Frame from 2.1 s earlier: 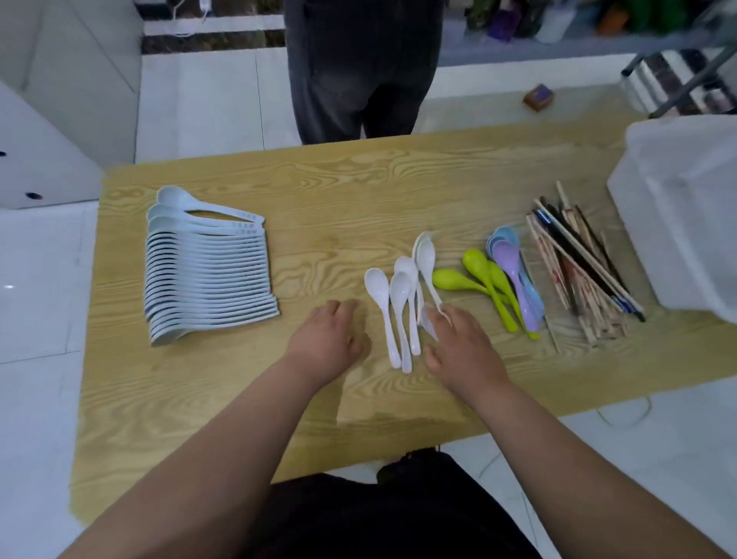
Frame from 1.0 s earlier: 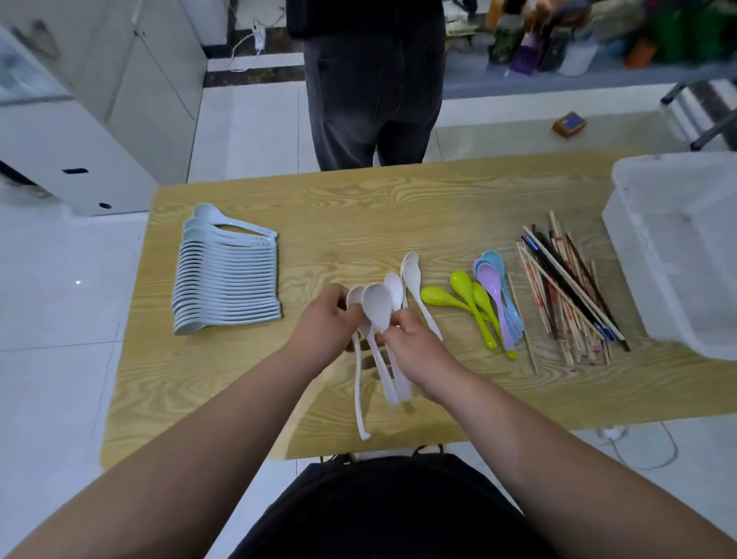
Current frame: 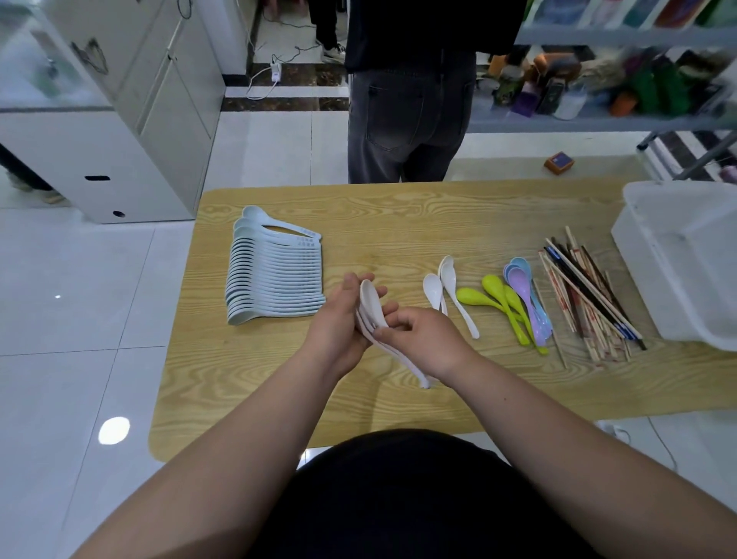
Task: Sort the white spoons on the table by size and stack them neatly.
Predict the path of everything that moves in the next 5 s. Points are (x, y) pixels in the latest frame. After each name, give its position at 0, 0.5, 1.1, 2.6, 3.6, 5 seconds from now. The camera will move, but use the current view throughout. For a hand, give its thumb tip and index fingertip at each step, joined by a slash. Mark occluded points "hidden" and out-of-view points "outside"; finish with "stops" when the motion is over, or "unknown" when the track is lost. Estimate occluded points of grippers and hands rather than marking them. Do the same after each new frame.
white spoons: (383, 334) (370, 341) (378, 317) (390, 240) stops
white spoons: (447, 294) (447, 294) (447, 294) (447, 294) (447, 294) (431, 307)
left hand: (352, 273)/(375, 279) (364, 293)/(357, 281) (363, 290)/(361, 282) (369, 244)/(371, 230) (411, 272)/(409, 256) (333, 273)/(333, 272)
right hand: (374, 328)/(376, 331) (368, 333)/(356, 365) (395, 328)/(392, 338) (405, 242)/(405, 234) (452, 312)/(457, 299) (438, 327)/(440, 310)

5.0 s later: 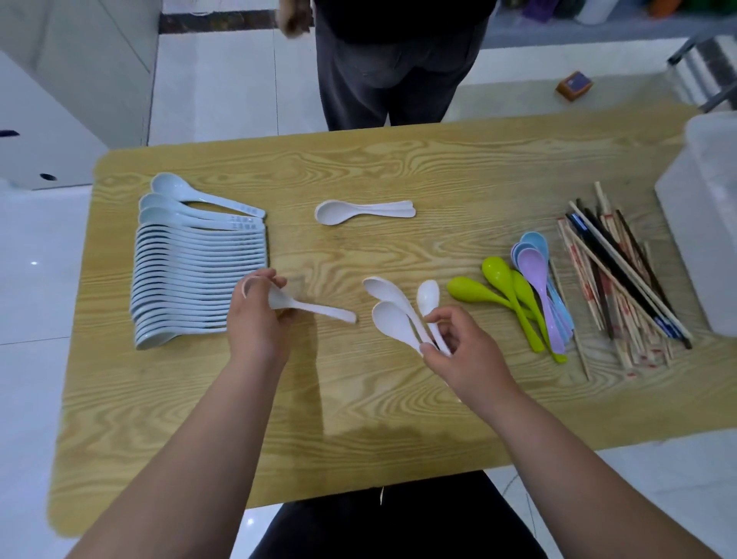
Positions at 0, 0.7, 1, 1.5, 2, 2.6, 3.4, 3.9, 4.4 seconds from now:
white spoons: (412, 323) (341, 383) (377, 377) (321, 378) (315, 370) (336, 353) (366, 251) (360, 225) (359, 223)
left hand: (272, 278)/(277, 273) (292, 321)/(287, 310) (213, 300)/(202, 298) (307, 326)/(305, 307) (291, 317)/(303, 314) (319, 305)/(313, 288) (343, 255)/(336, 242) (334, 233)/(331, 205) (331, 228)/(331, 199)
right hand: (422, 346)/(426, 324) (353, 418)/(350, 372) (383, 396)/(379, 356) (336, 372)/(312, 337) (326, 375)/(295, 341) (351, 390)/(333, 374) (385, 254)/(385, 240) (378, 226)/(383, 203) (378, 225)/(382, 202)

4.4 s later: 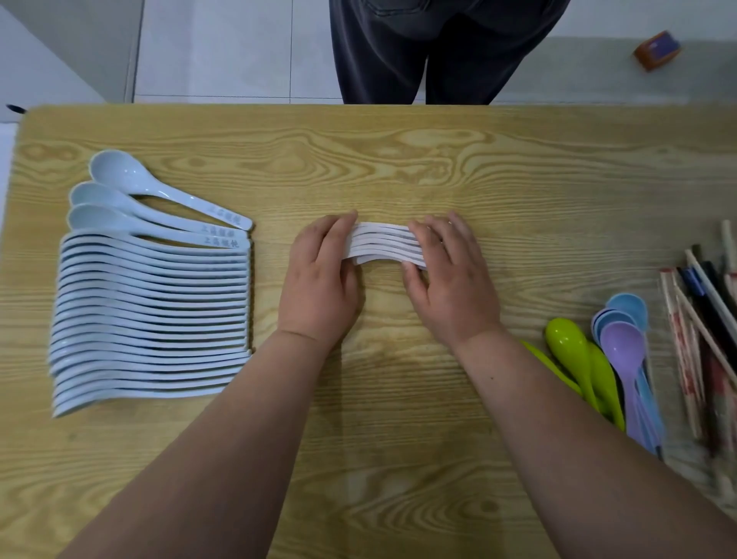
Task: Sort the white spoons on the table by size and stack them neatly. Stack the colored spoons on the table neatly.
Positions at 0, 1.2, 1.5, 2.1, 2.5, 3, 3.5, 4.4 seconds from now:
green spoons: (575, 365) (575, 365) (575, 365) (575, 365) (575, 365) (575, 365) (552, 371) (459, 462)
left hand: (342, 260)/(347, 214) (341, 253)/(341, 208) (353, 254)/(336, 206) (344, 290)/(307, 233) (357, 469)/(357, 404) (527, 415)/(508, 347) (547, 376)/(508, 342) (455, 423)/(453, 389)
right hand: (409, 256)/(419, 222) (411, 256)/(425, 214) (411, 261)/(432, 213) (414, 299)/(442, 237) (438, 504)/(430, 441) (598, 442)/(618, 394) (597, 418)/(590, 388) (496, 526)/(481, 474)

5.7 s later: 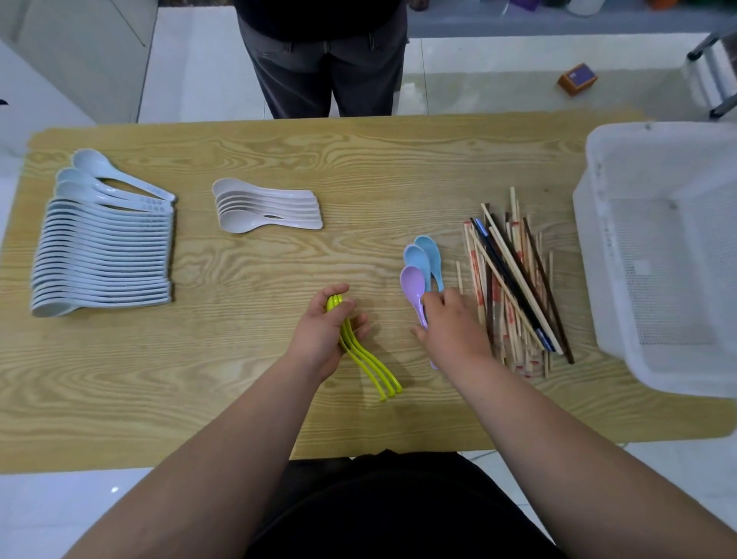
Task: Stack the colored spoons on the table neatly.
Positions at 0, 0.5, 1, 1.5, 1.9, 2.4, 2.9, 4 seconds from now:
green spoons: (363, 352) (354, 360) (334, 363) (322, 352) (312, 360) (325, 359) (332, 363) (346, 352)
purple spoon: (415, 290) (392, 317) (383, 306) (344, 328) (353, 304) (337, 314) (349, 352) (362, 346)
purple spoon: hidden (397, 273) (373, 304) (333, 340) (328, 354) (342, 353) (342, 356) (356, 347)
blue spoon: (418, 260) (398, 293) (370, 313) (334, 338) (335, 312) (347, 303) (344, 320) (364, 337)
left hand: (356, 303)/(352, 289) (346, 314)/(340, 299) (327, 316)/(324, 297) (322, 304)/(320, 284) (310, 306)/(308, 289) (321, 307)/(321, 287) (336, 317)/(330, 289) (353, 299)/(341, 275)
right hand: (415, 326)/(429, 306) (429, 327)/(422, 316) (399, 334)/(393, 327) (350, 362)/(351, 348) (358, 341)/(348, 332) (357, 334)/(352, 330) (351, 339)/(336, 344) (347, 354)/(346, 310)

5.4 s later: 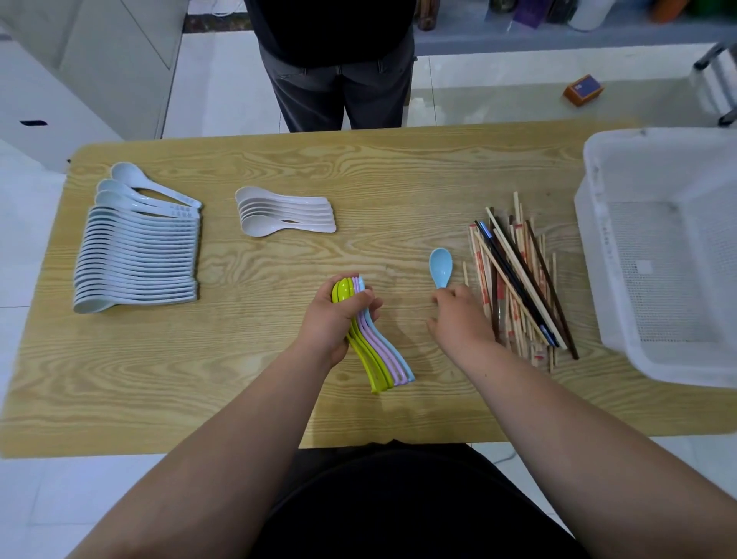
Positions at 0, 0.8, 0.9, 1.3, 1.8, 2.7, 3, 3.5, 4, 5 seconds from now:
green spoons: (362, 343) (297, 331) (284, 330) (234, 341) (201, 354) hidden hidden (276, 323) (286, 282) (282, 270)
purple spoon: (378, 338) (313, 323) (300, 324) (256, 338) (220, 349) hidden hidden (278, 337) (289, 295) (285, 284)
purple spoon: (372, 340) (307, 325) (294, 326) (247, 339) (211, 351) hidden hidden (277, 333) (288, 291) (284, 279)
blue spoon: (383, 335) (322, 321) (309, 322) (268, 335) (234, 343) (255, 328) (259, 325) (280, 343) (292, 300) (288, 292)
blue spoon: (441, 271) (310, 307) (296, 310) (255, 330) (220, 347) (228, 336) (250, 332) (274, 347) (287, 303) (285, 299)
left hand: (373, 297)/(364, 280) (306, 278)/(304, 267) (292, 278)/(291, 265) (249, 283)/(254, 267) (222, 298)/(217, 270) (212, 312)/(223, 313) (236, 327)/(243, 312) (260, 343)/(259, 309) (265, 299)/(266, 270) (270, 297)/(248, 255)
right hand: (436, 316)/(437, 302) (324, 334)/(308, 306) (307, 338)/(292, 311) (252, 346)/(250, 325) (178, 393)/(194, 370) (273, 341)/(272, 339) (286, 330)/(291, 324) (288, 351)/(298, 312) (302, 304)/(306, 272) (301, 298)/(319, 258)

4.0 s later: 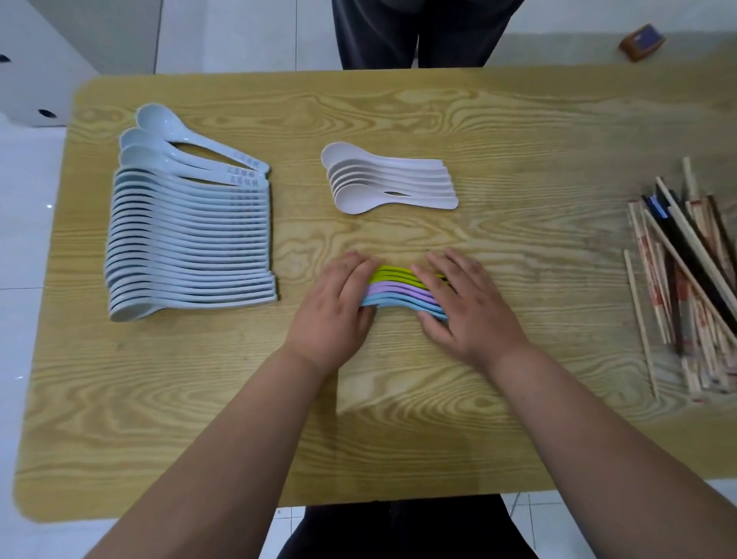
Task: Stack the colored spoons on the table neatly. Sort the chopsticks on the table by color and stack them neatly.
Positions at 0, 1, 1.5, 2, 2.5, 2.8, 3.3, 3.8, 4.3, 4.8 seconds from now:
green spoons: (396, 275) (392, 259) stops
purple spoon: (398, 293) (394, 278) (392, 281) (393, 283) (393, 282) (400, 286) stops
purple spoon: (398, 287) (394, 272) (392, 274) (393, 276) (393, 277) (399, 278) stops
light wooden chopstick: (640, 324) (640, 324) (640, 324) (640, 324) (640, 324) (640, 324) (640, 324) (640, 324) (634, 318) (650, 341)
light wooden chopstick: hidden hidden hidden hidden hidden hidden hidden (660, 258) (660, 258) (697, 263)
left hand: (369, 299)/(371, 259) (379, 296)/(346, 240) (374, 293)/(342, 247) (376, 295)/(344, 241) (378, 299)/(341, 238) (356, 361)/(350, 322) (454, 447)/(459, 386) (669, 319)/(632, 303) (650, 322)/(639, 324) (667, 342)/(665, 338)
right hand: (420, 306)/(420, 262) (418, 297)/(440, 243) (419, 299)/(436, 248) (418, 300)/(437, 249) (417, 305)/(436, 247) (470, 353)/(484, 298) (599, 400)/(582, 353) (723, 324)/(727, 280) (731, 327)/(722, 290) outside

